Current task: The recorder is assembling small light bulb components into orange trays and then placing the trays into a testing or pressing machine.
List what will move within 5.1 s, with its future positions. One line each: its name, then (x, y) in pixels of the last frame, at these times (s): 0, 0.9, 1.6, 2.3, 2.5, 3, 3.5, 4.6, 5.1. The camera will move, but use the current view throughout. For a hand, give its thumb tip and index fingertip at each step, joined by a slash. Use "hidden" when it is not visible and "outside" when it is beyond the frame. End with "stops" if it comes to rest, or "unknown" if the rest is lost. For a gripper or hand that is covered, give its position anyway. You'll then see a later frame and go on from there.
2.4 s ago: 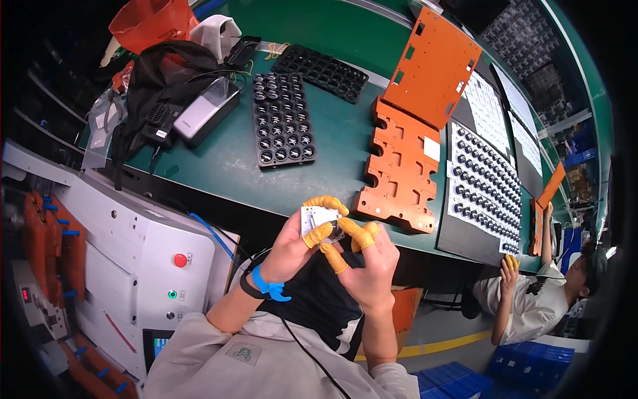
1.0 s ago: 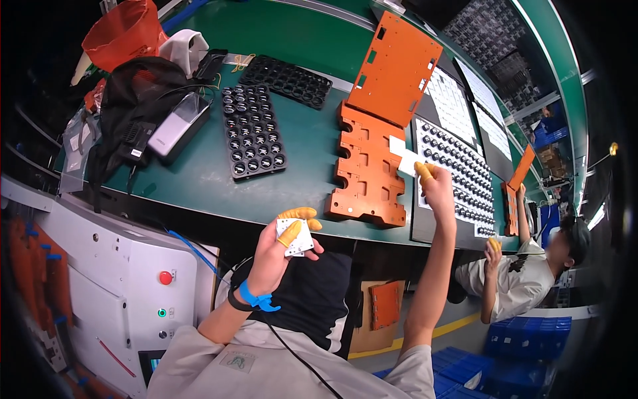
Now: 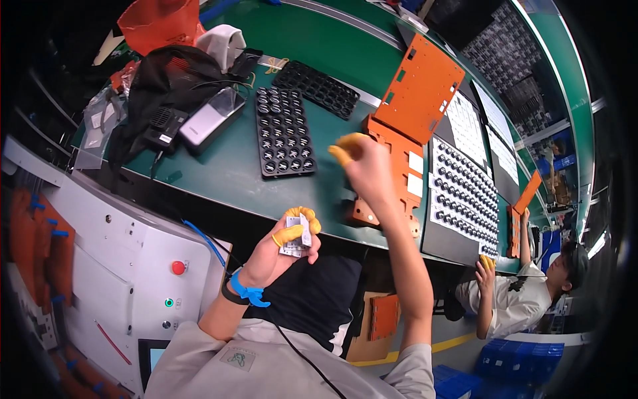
white square circuit board: hidden (284, 214) (299, 220) (301, 225) (305, 221) (423, 211) (411, 211) stops
white square circuit board: hidden hidden hidden hidden hidden hidden hidden (267, 226) (286, 227)
stack of white circuit boards: (295, 236) (266, 226) (282, 232) (284, 237) (289, 235) (310, 241) (307, 233) (264, 230) (276, 236)
small black round component: hidden (295, 190) (306, 220) (307, 227) (313, 225) hidden hidden hidden hidden
left hand: (293, 221)/(312, 214) (269, 219)/(284, 189) (292, 225)/(303, 198) (300, 234)/(299, 198) (311, 234)/(302, 201) (330, 237)/(337, 220) (323, 229)/(331, 216) (261, 241)/(280, 206) (272, 227)/(303, 212)
right hand: (331, 149)/(340, 145) (303, 196)/(310, 187) (311, 227)/(309, 212) (313, 240)/(314, 218) (311, 249)/(318, 221) (427, 215)/(430, 215) (418, 214)/(412, 224) (263, 117)/(280, 113) (291, 139)/(304, 132)

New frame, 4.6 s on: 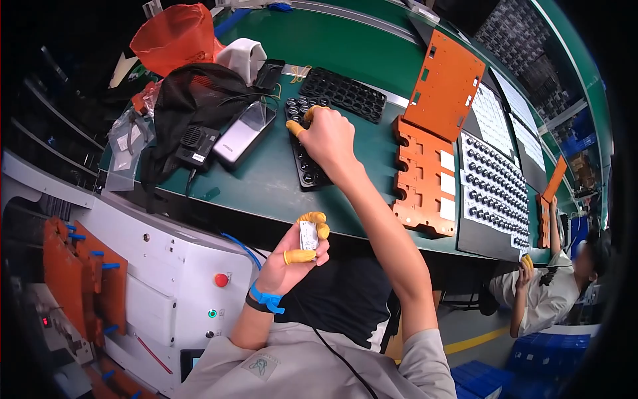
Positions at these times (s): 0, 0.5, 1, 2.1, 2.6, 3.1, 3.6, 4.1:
white square circuit board: (309, 235) (328, 236) (338, 239) (355, 250) (353, 250) (357, 250) (360, 249) (371, 247)
stack of white circuit boards: (307, 239) (318, 245) (326, 254) (328, 257) (327, 256) (333, 258) (337, 256) (348, 248)
small black round component: hidden (339, 145) (358, 245) (361, 249) (358, 249) (362, 250) (364, 248) (375, 244)
left hand: (305, 250)/(320, 215) (315, 237)/(343, 219) (324, 231)/(348, 215) (362, 269)/(359, 229) (360, 268)/(356, 228) (365, 268)/(363, 230) (366, 265)/(363, 228) (379, 253)/(371, 226)
right hand: (294, 127)/(310, 122) (326, 148)/(338, 140) (359, 256)/(361, 233) (365, 257)/(369, 239) (361, 256)/(367, 241) (363, 258)/(369, 246) (365, 256)/(369, 243) (368, 261)/(383, 238)

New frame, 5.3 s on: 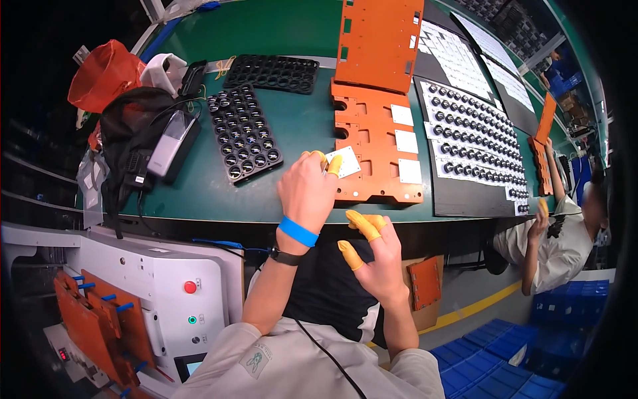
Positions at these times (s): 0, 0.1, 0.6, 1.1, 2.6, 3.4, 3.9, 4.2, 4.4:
white square circuit board: (344, 162) (347, 163) (347, 165) (348, 164) (313, 168) (349, 164) (347, 164) (346, 159) (308, 151)
left hand: (323, 168)/(316, 169) (332, 162)/(322, 160) (331, 164)/(323, 161) (331, 163)/(324, 163) (302, 168)/(329, 180) (338, 166)/(324, 165) (341, 163)/(325, 163) (335, 157)/(323, 161) (305, 165)/(327, 175)
right hand: (341, 247)/(351, 217) (339, 248)/(349, 217) (335, 249)/(342, 219) (315, 244)/(321, 218) (360, 217)/(376, 189) (368, 211)/(379, 189) (354, 210)/(362, 186) (359, 211)/(367, 189) (358, 205)/(374, 176)

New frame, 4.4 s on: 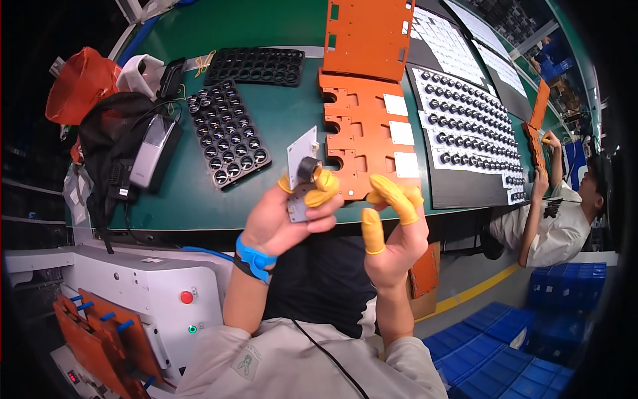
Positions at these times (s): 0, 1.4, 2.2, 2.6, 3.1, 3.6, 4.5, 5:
white square circuit board: (302, 156) (328, 158) (341, 163) stops
white square circuit board: hidden hidden hidden hidden (228, 257) (216, 231) (241, 235) (291, 237)
stack of white circuit boards: (297, 208) hidden hidden (260, 226) (225, 268) (215, 247) (230, 250) hidden
small black round component: hidden hidden hidden hidden hidden (206, 169) (250, 231) (285, 223)
left hand: (297, 167)/(322, 177) (314, 156)/(303, 155) (327, 166)/(312, 166) (269, 234)/(288, 202) (205, 236)/(245, 218) (195, 227)/(224, 190) (252, 252)/(248, 197) (268, 229)/(289, 203)
right hand: (357, 208)/(374, 177) (368, 205)/(382, 177) (346, 207)/(357, 179) (303, 177)/(303, 149) (212, 104)/(223, 92) (208, 181)/(212, 155) (261, 241)/(244, 218) (285, 238)/(278, 207)

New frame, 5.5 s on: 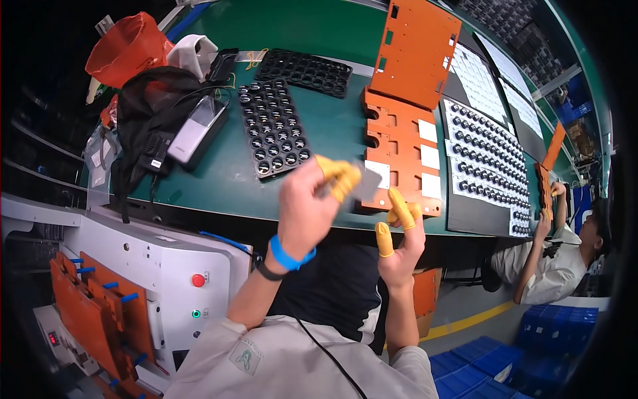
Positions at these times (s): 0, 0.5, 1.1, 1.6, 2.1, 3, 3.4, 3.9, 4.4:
white square circuit board: (366, 184) (371, 141) (378, 143) stops
stack of white circuit boards: hidden hidden hidden (231, 198) (220, 204) (265, 214) (281, 223) (305, 223) (403, 207)
small black round component: hidden hidden hidden hidden (262, 97) (277, 208) (291, 221) (312, 229) (395, 197)
left hand: (353, 179)/(348, 170) (359, 140)/(348, 144) (360, 143)/(347, 136) (240, 207)/(245, 171) (212, 204)/(213, 170) (284, 238)/(252, 188) (297, 242)/(271, 199) (317, 237)/(313, 203) (388, 206)/(386, 181)
right hand: (373, 225)/(390, 194) (394, 237)/(410, 216) (373, 247)/(386, 227) (281, 146)/(287, 123) (249, 101)/(264, 93) (278, 220)/(279, 196) (293, 231)/(293, 213) (316, 236)/(318, 216) (383, 210)/(403, 193)

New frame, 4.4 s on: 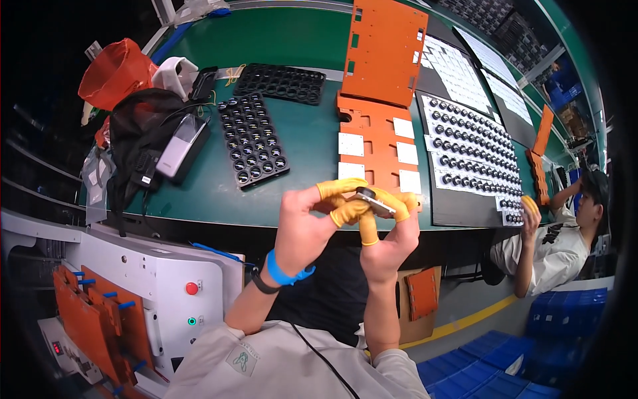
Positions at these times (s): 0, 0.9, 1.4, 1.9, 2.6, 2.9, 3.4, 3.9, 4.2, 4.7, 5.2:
orange hinged fixture tray: (377, 120) (377, 120) (377, 122) (378, 146) (376, 150) (381, 142) (368, 119) (101, 331) outside outside outside
stack of white circuit boards: (375, 203) (347, 117) (351, 119) (350, 116) hidden hidden hidden hidden hidden hidden hidden
left hand: (359, 203)/(355, 179) (338, 116)/(328, 119) (347, 118)/(329, 123) (344, 116)/(325, 123) (345, 152)/(330, 161) (358, 163)/(345, 174) (329, 189)/(313, 182) outside outside outside outside
right hand: (356, 208)/(373, 189) (396, 201)/(412, 180) (397, 61)/(417, 53) (417, 116)/(431, 94) (403, 189)/(421, 160) (414, 160)/(406, 156) (424, 155)/(414, 144) outside/(115, 362) outside/(118, 397) (93, 369)/(92, 365) (98, 362)/(100, 359)

